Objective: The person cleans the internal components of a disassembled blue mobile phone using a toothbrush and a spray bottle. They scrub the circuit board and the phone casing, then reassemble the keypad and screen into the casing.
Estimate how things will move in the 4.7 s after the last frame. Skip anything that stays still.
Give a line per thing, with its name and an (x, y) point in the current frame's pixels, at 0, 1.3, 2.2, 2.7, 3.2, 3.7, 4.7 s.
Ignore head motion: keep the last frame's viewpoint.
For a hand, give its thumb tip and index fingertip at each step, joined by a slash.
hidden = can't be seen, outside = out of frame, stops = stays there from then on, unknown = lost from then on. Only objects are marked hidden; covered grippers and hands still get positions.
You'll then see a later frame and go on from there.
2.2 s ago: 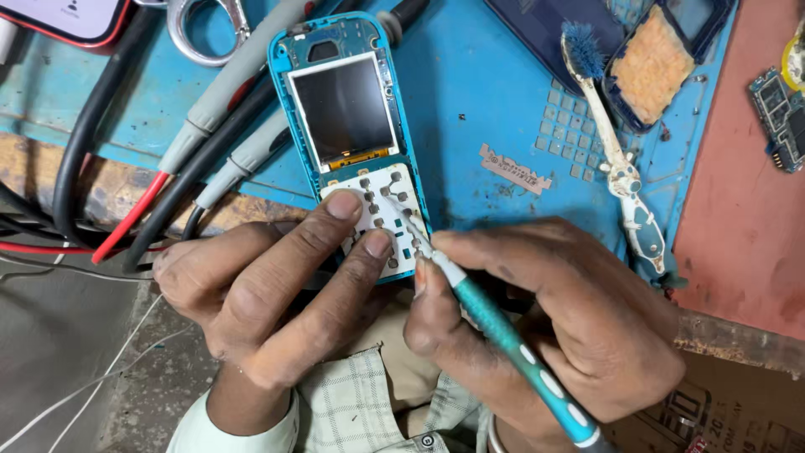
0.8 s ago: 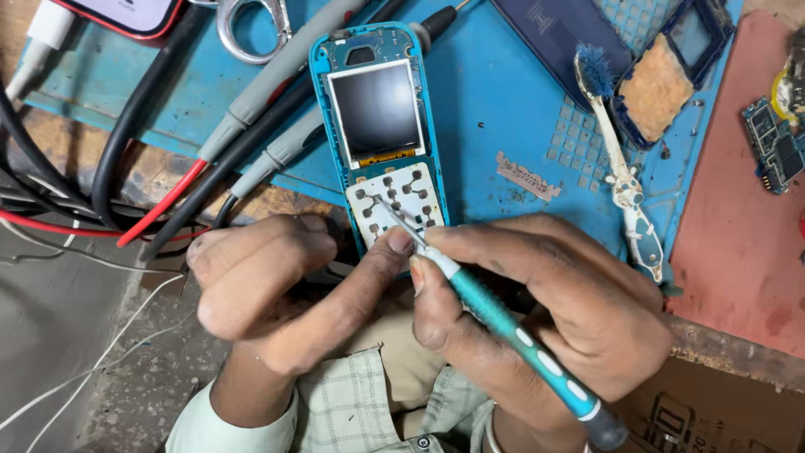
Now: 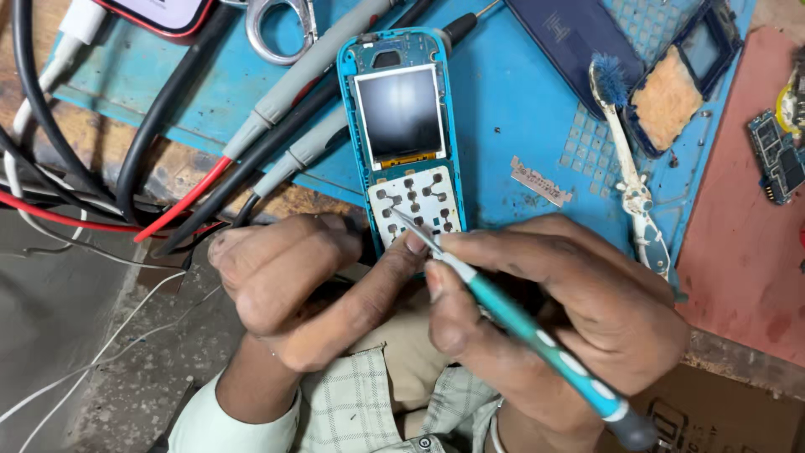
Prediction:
white keypad membrane: (414, 211) (414, 211) (414, 211) (414, 211) (435, 227) (375, 408) (424, 222)
teal-handled screwdriver: (522, 330) (545, 353) (552, 355) (528, 360) (621, 354) outside (589, 299)
left hand: (426, 261)/(420, 246) (415, 248)/(420, 229) (406, 238)/(419, 215) (411, 233)/(421, 218) (418, 259)/(426, 249) outside/(355, 412) (416, 294)/(322, 231)
right hand: (434, 276)/(472, 227) (472, 308)/(525, 267) (473, 300)/(530, 266) (450, 294)/(500, 267) (542, 341)/(598, 320) outside (467, 231)/(544, 240)

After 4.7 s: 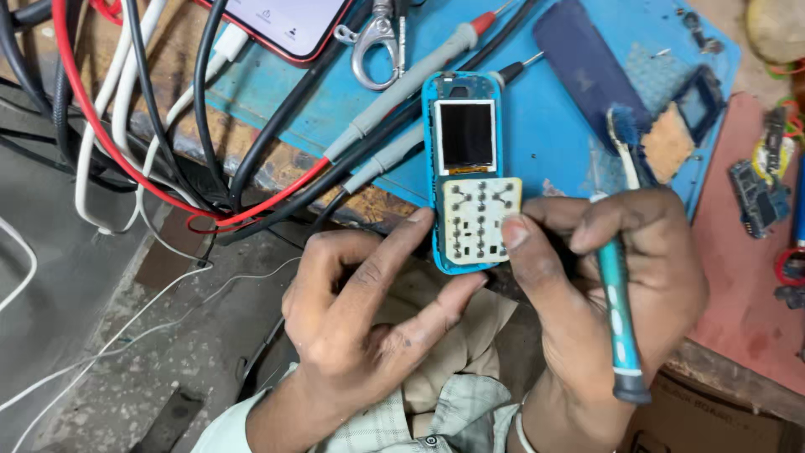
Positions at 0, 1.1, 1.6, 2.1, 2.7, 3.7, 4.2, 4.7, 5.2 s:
blue mobile phone body with screen: (467, 172) (467, 170) (465, 169) (469, 173) (445, 221) (405, 246) (436, 202) stops
white keypad membrane: (482, 220) (475, 216) (475, 220) (479, 221) (467, 277) (465, 297) (468, 261) (481, 255) (483, 249)
teal-handled screwdriver: (614, 283) (596, 237) (598, 241) (596, 248) (597, 300) (598, 356) (638, 312) (652, 291) (655, 290)
left hand: (471, 278)/(416, 215) (470, 269)/(413, 206) (464, 269)/(410, 205) (485, 280)/(417, 185) (436, 294)/(415, 220) (416, 289)/(303, 159) (432, 265)/(337, 116) (459, 238)/(342, 122) (459, 227)/(343, 118)
right hand: (518, 229)/(579, 239) (498, 223)/(559, 189) (514, 240)/(572, 209) (519, 230)/(584, 202) (504, 285)/(573, 270) (511, 326)/(569, 333) (548, 282)/(608, 297) (551, 279)/(592, 272) (569, 273)/(518, 280)

